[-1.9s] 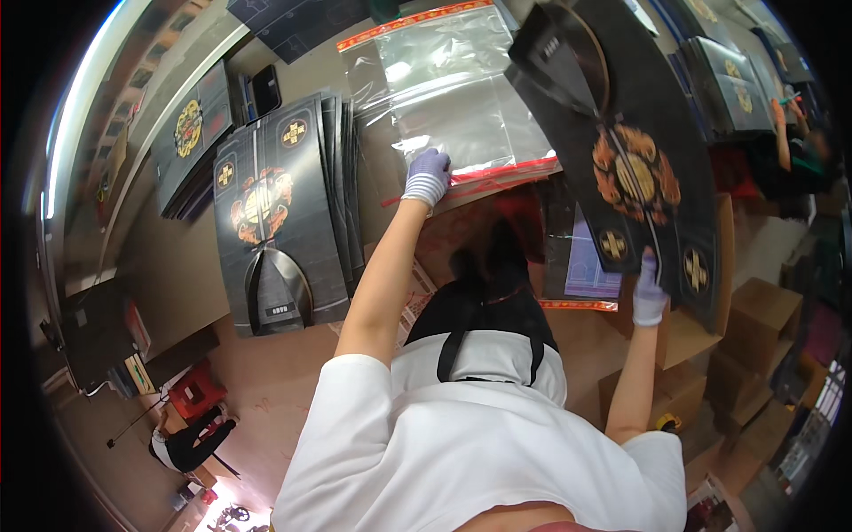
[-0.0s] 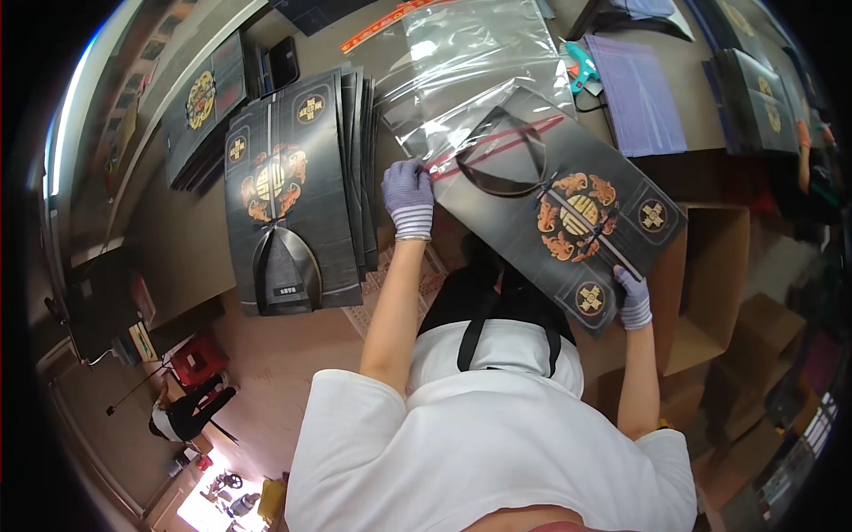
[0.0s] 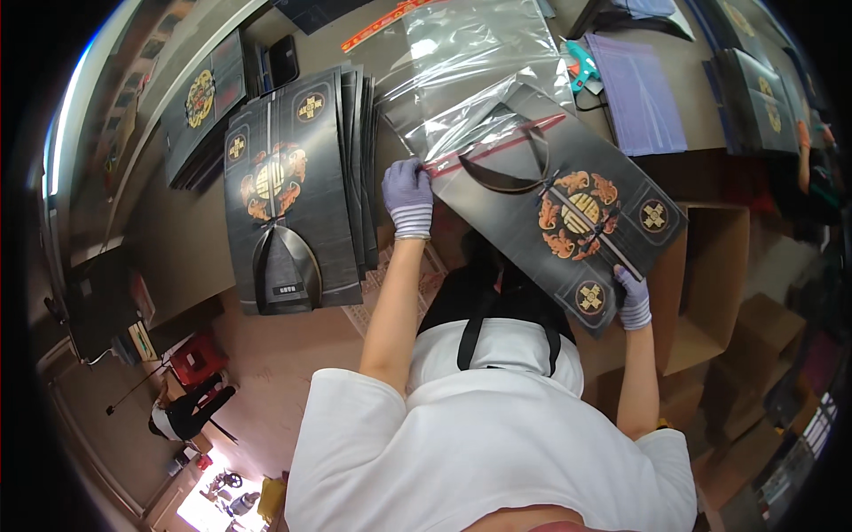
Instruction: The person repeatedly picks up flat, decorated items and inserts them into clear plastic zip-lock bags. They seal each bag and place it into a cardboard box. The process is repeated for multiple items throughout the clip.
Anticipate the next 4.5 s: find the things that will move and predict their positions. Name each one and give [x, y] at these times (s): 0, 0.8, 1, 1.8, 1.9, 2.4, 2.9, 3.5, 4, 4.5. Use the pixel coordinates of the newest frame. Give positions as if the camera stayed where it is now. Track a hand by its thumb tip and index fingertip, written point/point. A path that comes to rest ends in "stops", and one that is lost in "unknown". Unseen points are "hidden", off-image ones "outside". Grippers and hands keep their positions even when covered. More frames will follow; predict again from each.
black paper shirt with gold emblem: [559, 203] [532, 204] [521, 201] [519, 180] [521, 176] [559, 68] [483, 84] [505, 80] [489, 73] [492, 77]
clear plastic bag with red trim: [466, 86] [483, 95] [486, 97] [511, 155] [516, 167] [559, 68] [483, 84] [505, 80] [489, 73] [492, 77]
purple paper trousers: [636, 93] [636, 93] [636, 93] [636, 93] [636, 93] [636, 93] [636, 93] [670, 133] [647, 181] [626, 200]
left hand: [423, 171]/[418, 165] [451, 155]/[448, 158] [449, 151]/[431, 159] [467, 243]/[465, 237] [473, 262]/[472, 255] [460, 194]/[465, 184] [452, 153]/[440, 139] [471, 98]/[466, 74] [511, 135]/[510, 127] [510, 137]/[512, 131]
right hand: [618, 269]/[619, 250] [565, 288]/[561, 288] [595, 210]/[594, 214] [592, 216]/[593, 216] [592, 234]/[592, 234] [621, 115]/[622, 77] [608, 163]/[601, 174] [681, 183]/[677, 184] [643, 264]/[640, 257] [618, 277]/[611, 275]

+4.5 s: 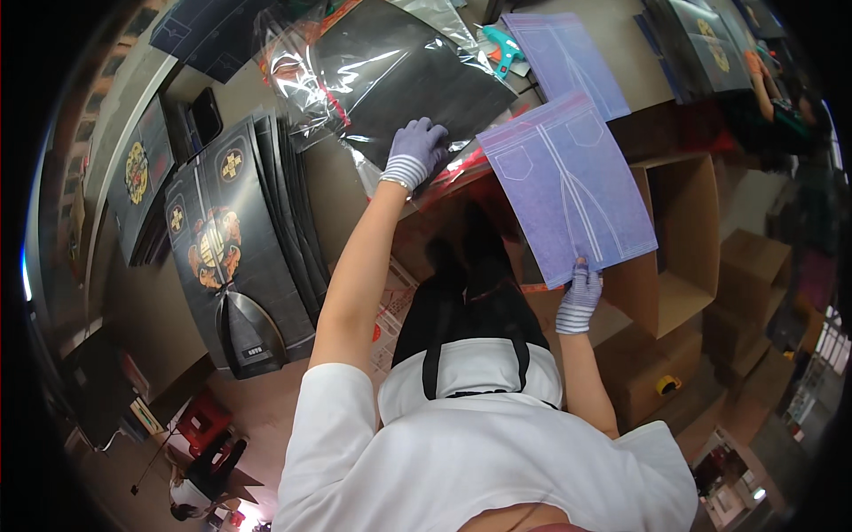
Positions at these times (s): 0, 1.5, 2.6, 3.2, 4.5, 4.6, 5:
black paper shirt with gold emblem: [406, 86] [429, 135] [416, 141] [398, 120] [560, 225] stops
clear plastic bag with red trim: [406, 86] [429, 135] [416, 141] [398, 120] [560, 225] stops
purple paper trousers: [568, 184] [407, 139] [390, 143] [390, 114] hidden hidden hidden
black paper shirt with gold emblem: [226, 246] [226, 246] [226, 246] [226, 246] [230, 270] [292, 281] [437, 234]
left hand: [438, 144]/[438, 137] [392, 230]/[405, 231] [396, 239]/[414, 238] [334, 227]/[351, 205] [301, 311]/[282, 292] [355, 355]/[344, 335] [367, 253]/[361, 233]
right hand: [580, 261]/[573, 259] [409, 238]/[406, 228] [590, 240]/[590, 231] [459, 86]/[464, 84] [468, 198]/[456, 214] [449, 148]/[416, 193] [556, 192]/[537, 178]

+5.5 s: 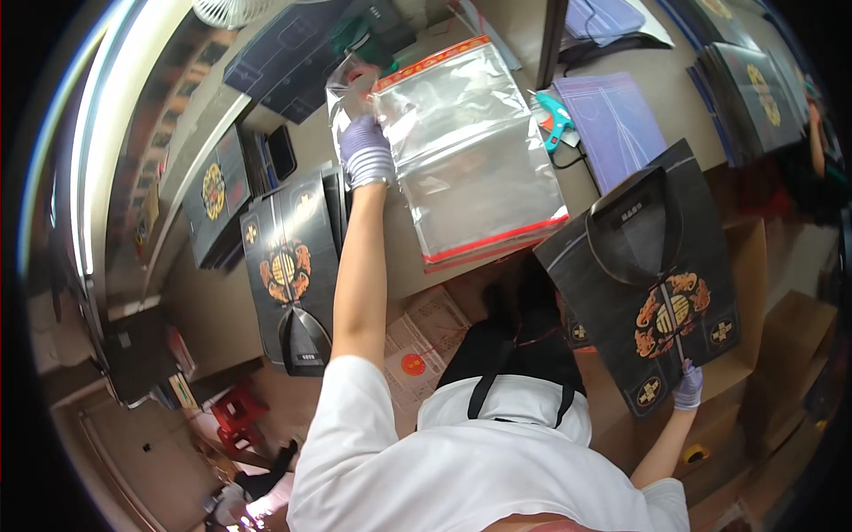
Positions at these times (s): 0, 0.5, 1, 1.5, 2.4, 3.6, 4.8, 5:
black paper shirt with gold emblem: [655, 286] [631, 183] [605, 176] [605, 176] [605, 176] [627, 167] [551, 292] [552, 292]
clear plastic bag with red trim: [362, 100] [491, 129] [478, 148] [389, 137] [492, 182] [447, 150] [448, 174] [444, 172]
left hand: [380, 132]/[378, 132] [452, 171]/[456, 170] [462, 211]/[456, 208] [360, 233]/[332, 203] [457, 250]/[451, 251] [450, 203]/[444, 206] [441, 251]/[432, 244] [451, 253]/[430, 243]
right hand: [689, 360]/[687, 344] [633, 258]/[627, 256] [494, 192]/[491, 183] [418, 204]/[416, 198] [593, 241]/[581, 246] [648, 229]/[647, 223] [633, 342]/[632, 324] [631, 344]/[631, 326]

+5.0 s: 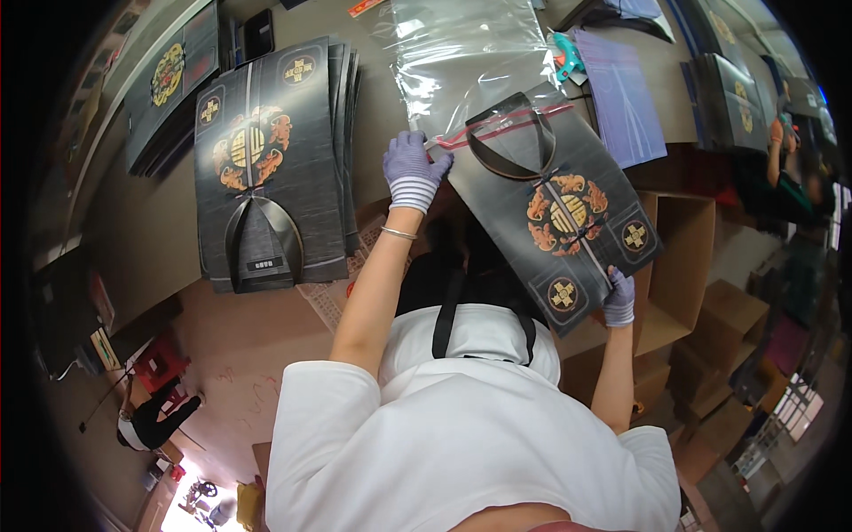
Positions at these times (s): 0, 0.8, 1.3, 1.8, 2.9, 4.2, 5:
black paper shirt with gold emblem: [552, 203] [559, 206] [556, 205] [556, 207] [551, 208] [530, 181] [523, 175]
clear plastic bag with red trim: [469, 66] [475, 72] [473, 74] [477, 65] [478, 60] [497, 63] [498, 99]
left hand: [446, 154]/[424, 140] [466, 149]/[450, 123] [443, 149]/[430, 134] [436, 132]/[429, 122] [437, 124]/[429, 121] [448, 127]/[447, 128] [456, 178]/[451, 181]
right hand: [614, 268]/[610, 253] [616, 266]/[610, 254] [612, 267]/[608, 256] [611, 268]/[606, 257] [603, 271]/[600, 261] [604, 154]/[604, 151] [590, 169]/[588, 168]

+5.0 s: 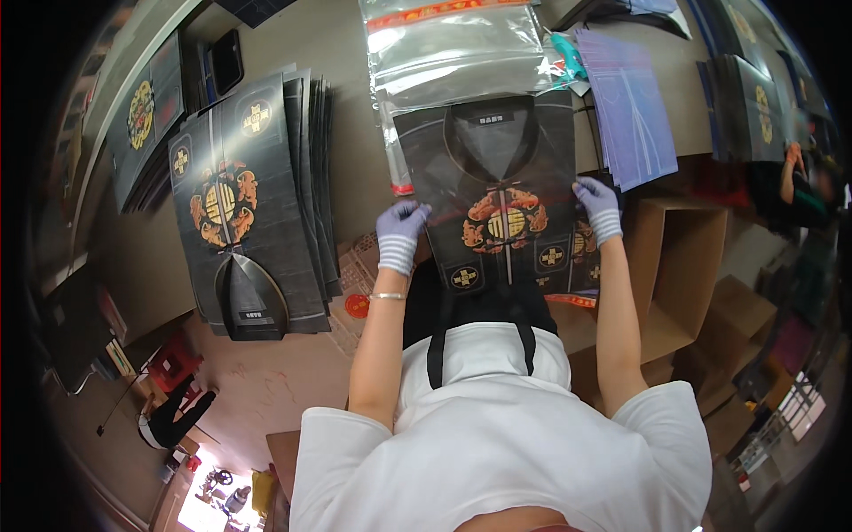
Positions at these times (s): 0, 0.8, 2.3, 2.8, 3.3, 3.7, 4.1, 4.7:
black paper shirt with gold emblem: [497, 199] [484, 115] [466, 103] [467, 137] [457, 145] [444, 147] [444, 137] [468, 133]
clear plastic bag with red trim: [473, 113] [484, 115] [471, 111] [467, 137] [457, 145] [445, 146] [444, 136] [468, 134]
purple paper trousers: [628, 109] [628, 109] [497, 151] [464, 120] [456, 136] [442, 139] [442, 131] [459, 129]
thin red adhesive backing strip: hidden hidden hidden [490, 204] [489, 209] [664, 256] hidden hidden
left hand: [427, 206]/[423, 208] [440, 279]/[464, 256] [490, 181]/[486, 173] [405, 225]/[418, 226] [419, 215]/[422, 212] [420, 218]/[429, 224] [376, 195]/[411, 185] [343, 193]/[367, 176]
right hand: [573, 185]/[573, 182] [582, 233]/[583, 200] [525, 225]/[519, 213] [470, 239]/[469, 229] [426, 236]/[429, 224] [678, 286]/[681, 288] [489, 215]/[483, 210] [539, 85]/[537, 67]

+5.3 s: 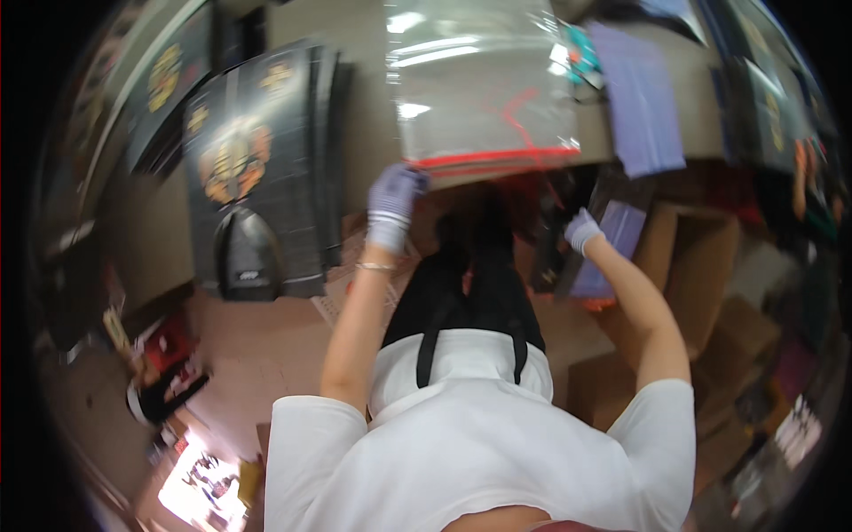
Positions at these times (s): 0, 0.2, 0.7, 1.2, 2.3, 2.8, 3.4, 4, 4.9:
black paper shirt with gold emblem: [606, 239] [588, 258] [588, 258] [588, 258] [588, 258] hidden hidden hidden hidden
clear plastic bag with red trim: [606, 239] [589, 256] [589, 256] [589, 256] [589, 256] hidden hidden hidden hidden
purple paper trousers: [610, 249] [597, 264] [597, 264] [597, 264] [597, 264] hidden hidden hidden hidden
black paper shirt with gold emblem: [249, 170] [249, 170] [316, 218] [628, 125] [681, 221] [648, 250] [642, 255] [638, 254] [634, 279]
clear plastic bag with red trim: [479, 73] [479, 73] [479, 73] [479, 73] [479, 73] [479, 73] [479, 73] [482, 70] [513, 52]
thin red adhesive backing strip: [519, 122] [519, 122] [519, 122] hidden [486, 129] [492, 119] [476, 102] [500, 119] hidden
left hand: [411, 174]/[418, 173] [367, 186]/[347, 163] [365, 327]/[363, 303] [484, 203]/[487, 199] [491, 154]/[489, 144] [487, 137]/[486, 128] [488, 128]/[483, 128] [475, 132]/[477, 129] [479, 78]/[473, 74]
right hand: [572, 236]/[574, 235] [548, 221]/[550, 220] [468, 117]/[434, 145] [692, 231]/[694, 200] [653, 320]/[668, 310] [620, 346]/[635, 336] [610, 347]/[626, 337] [608, 344]/[619, 336] [637, 371]/[646, 344]

